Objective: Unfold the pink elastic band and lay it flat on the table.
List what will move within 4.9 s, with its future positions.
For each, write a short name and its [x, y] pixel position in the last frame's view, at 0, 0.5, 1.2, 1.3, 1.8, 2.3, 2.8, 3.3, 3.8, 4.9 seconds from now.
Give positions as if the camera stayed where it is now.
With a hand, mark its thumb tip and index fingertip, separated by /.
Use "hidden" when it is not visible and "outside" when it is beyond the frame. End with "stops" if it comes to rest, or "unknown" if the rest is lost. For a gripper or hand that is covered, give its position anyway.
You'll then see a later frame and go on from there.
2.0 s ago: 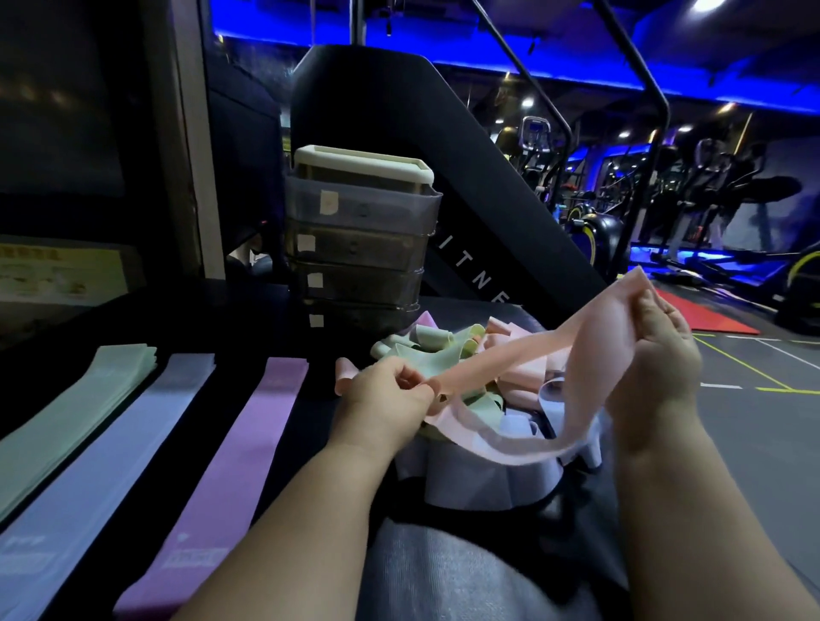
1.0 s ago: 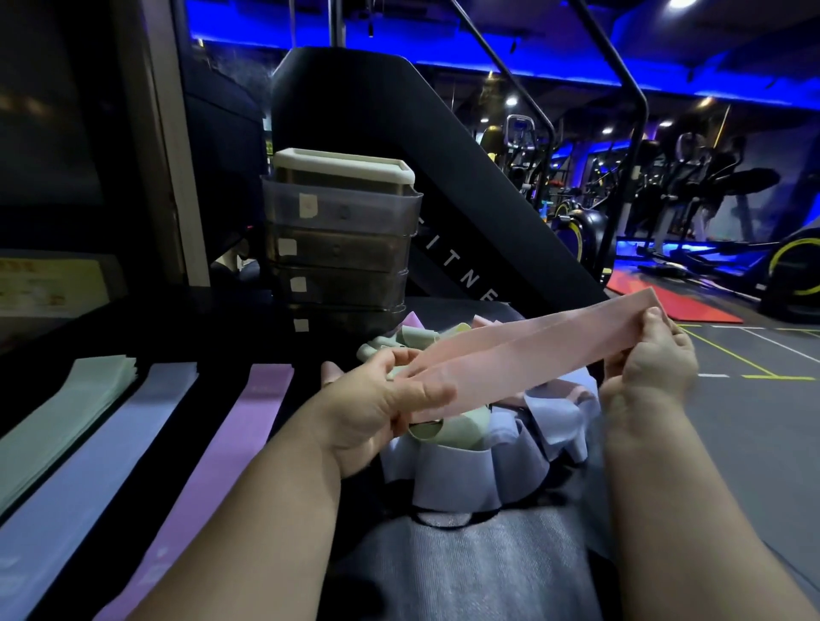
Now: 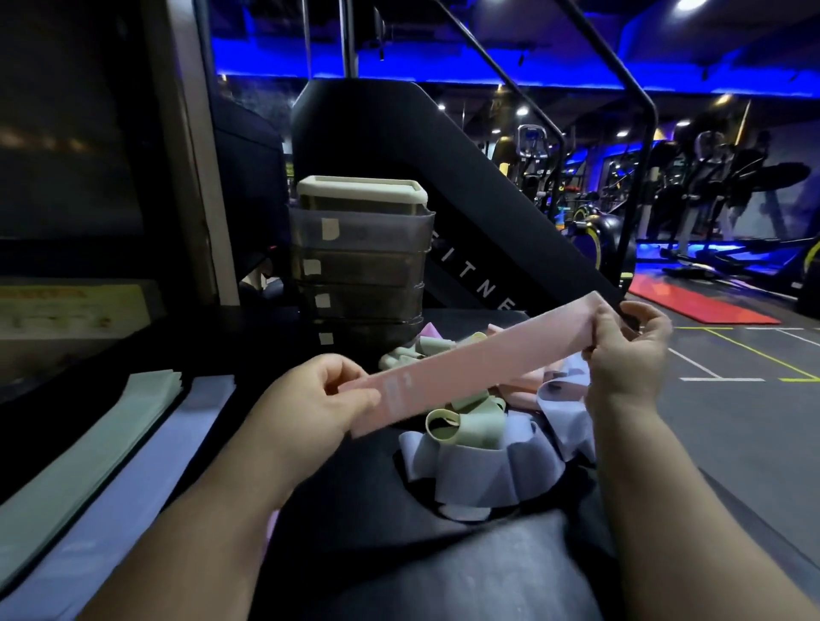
pink elastic band: [477, 364] [335, 429] [199, 424] [200, 434] [197, 466] [204, 476] [209, 481] [208, 480] [201, 476] [201, 476]
left hand: [374, 389]/[375, 394] [203, 492]/[185, 499] [78, 529]/[59, 522] [80, 536]/[64, 526] [88, 552]/[91, 539] [100, 542]/[95, 534] [105, 555]/[105, 543] [111, 560]/[121, 535] [140, 531]/[132, 522] [472, 398]/[462, 386]
right hand: [608, 305]/[625, 306] [463, 330]/[462, 334] [290, 317]/[290, 292] [287, 328]/[278, 313] [269, 368]/[257, 366] [260, 388]/[261, 380] [262, 388]/[261, 383] [261, 387]/[251, 389] [260, 390]/[258, 392] [512, 367]/[531, 347]

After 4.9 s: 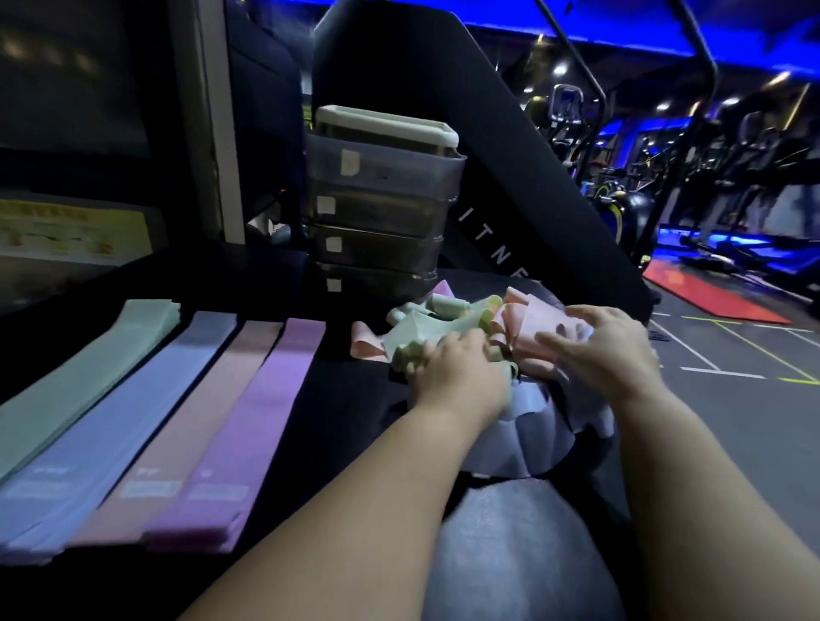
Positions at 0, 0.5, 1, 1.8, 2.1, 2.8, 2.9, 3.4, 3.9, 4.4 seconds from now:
pink elastic band: [528, 327] [531, 328] [494, 316] [467, 325] [498, 348] [519, 340] [515, 350] [511, 360] [491, 344] [499, 323]
left hand: [493, 360]/[482, 347] [501, 342]/[481, 326] [511, 327]/[503, 311] [464, 275]/[465, 276] [455, 291]/[449, 290] [517, 340]/[506, 286] [504, 321]/[502, 293] [497, 324]/[506, 317] [484, 294]/[481, 318] [491, 326]/[486, 299]
right hand: [537, 333]/[558, 315] [540, 304]/[538, 303] [512, 293]/[498, 295] [498, 323]/[494, 330] [554, 285]/[549, 293] [521, 310]/[502, 286] [517, 320]/[488, 294] [511, 331]/[487, 294] [506, 322]/[516, 306] [517, 299]/[505, 308]

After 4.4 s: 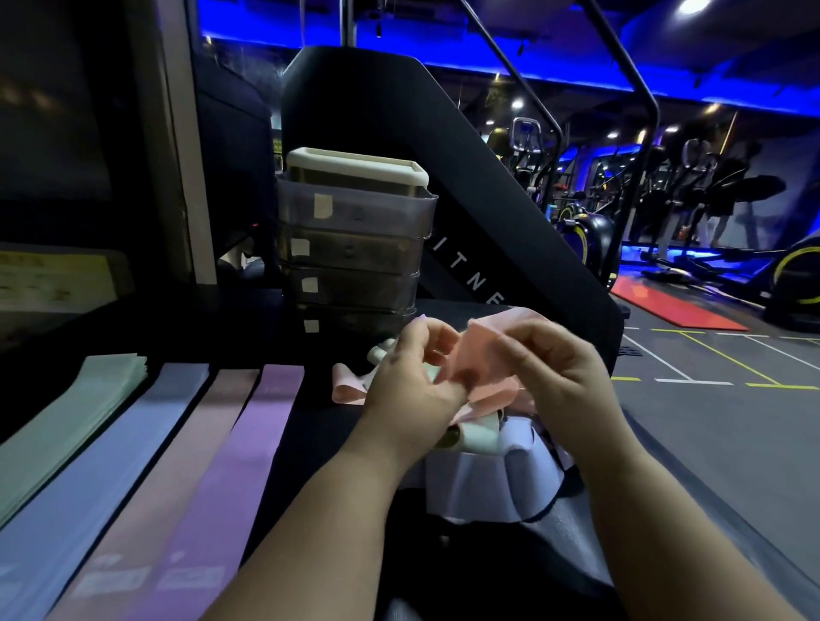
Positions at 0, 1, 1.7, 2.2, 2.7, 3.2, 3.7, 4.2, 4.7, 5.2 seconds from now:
pink elastic band: [479, 365] [557, 363] [569, 364] [546, 363] [540, 376] [540, 377] [463, 404] [289, 445] [142, 455] [140, 473]
left hand: [471, 368]/[464, 341] [454, 377]/[465, 375] [468, 382]/[464, 359] [432, 385]/[421, 377] [406, 346]/[415, 336] [408, 375]/[408, 332] [346, 439]/[337, 448] [179, 509]/[141, 512] [17, 562]/outside [38, 553]/[16, 552]
right hand: [496, 341]/[484, 350] [680, 314]/[671, 322] [692, 323]/[691, 334] [670, 325]/[665, 331] [658, 345]/[662, 346] [653, 341]/[677, 330] [576, 338]/[570, 318] [435, 337]/[420, 323] [292, 337]/[268, 320] [254, 361]/[249, 351]

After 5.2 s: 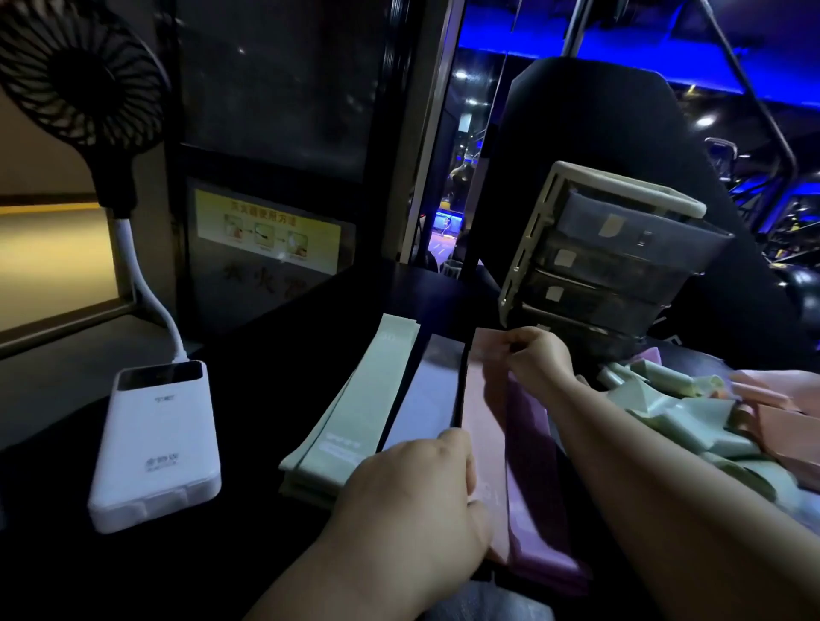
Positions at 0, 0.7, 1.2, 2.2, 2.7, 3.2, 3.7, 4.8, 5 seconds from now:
pink elastic band: [486, 429] [483, 435] [493, 439] [513, 447] stops
pink elastic band: [782, 416] [782, 416] [782, 416] [782, 416] [782, 416] [775, 419] outside [760, 411] [777, 420]

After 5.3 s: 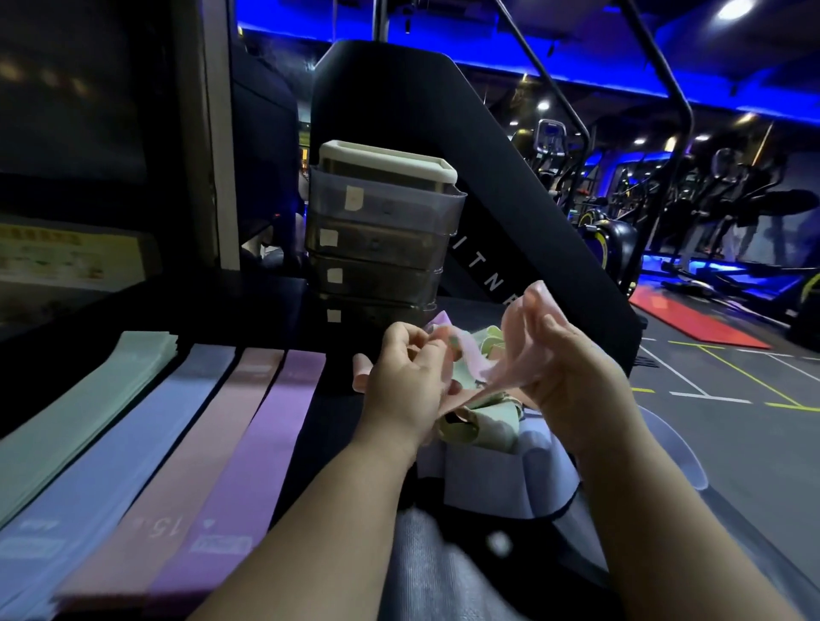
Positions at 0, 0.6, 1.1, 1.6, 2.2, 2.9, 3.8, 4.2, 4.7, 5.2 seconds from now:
pink elastic band: [510, 356] [501, 362] [481, 352] [503, 375] [458, 348] [468, 364] [478, 385] [484, 364] [478, 367] [467, 360]
left hand: [442, 325]/[441, 340] [493, 348]/[479, 357] [471, 345]/[470, 351] [438, 333]/[442, 324] [332, 342]/[338, 308] [357, 397]/[374, 371] [381, 410]/[372, 387] [364, 425]/[382, 383] [351, 383]/[352, 379] [330, 368]/[338, 354]
right hand: [533, 320]/[517, 305] [510, 320]/[481, 338] [500, 340]/[482, 329] [556, 337]/[542, 326] [580, 333]/[566, 318] [589, 335]/[565, 308] [600, 340]/[585, 315] [608, 329]/[597, 309] [597, 338]/[589, 307] [598, 337]/[589, 308]

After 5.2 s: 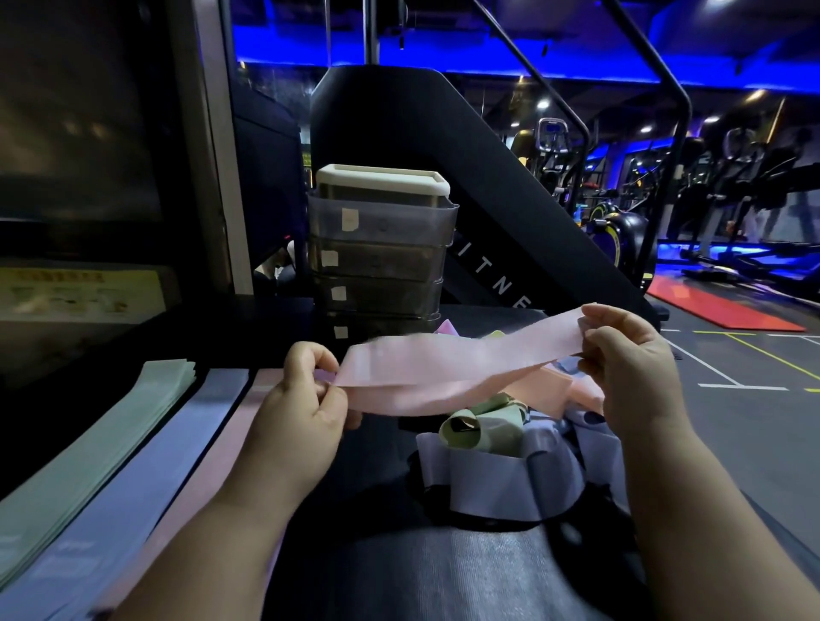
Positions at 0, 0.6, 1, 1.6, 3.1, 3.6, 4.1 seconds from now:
pink elastic band: [461, 368] [475, 359] [408, 392] [249, 426] [172, 479] [167, 482] [156, 485]
left hand: [331, 384]/[337, 370] [352, 361]/[357, 345] [294, 429]/[279, 370] [157, 508]/[148, 520] [118, 548]/[115, 538] [122, 538]/[122, 518] [134, 511]/[138, 495]
right hand: [594, 335]/[581, 307] [594, 333]/[606, 301] [545, 343]/[561, 312] [425, 321]/[450, 298] [283, 381]/[262, 369] [276, 375]/[265, 354] [286, 354]/[280, 347]

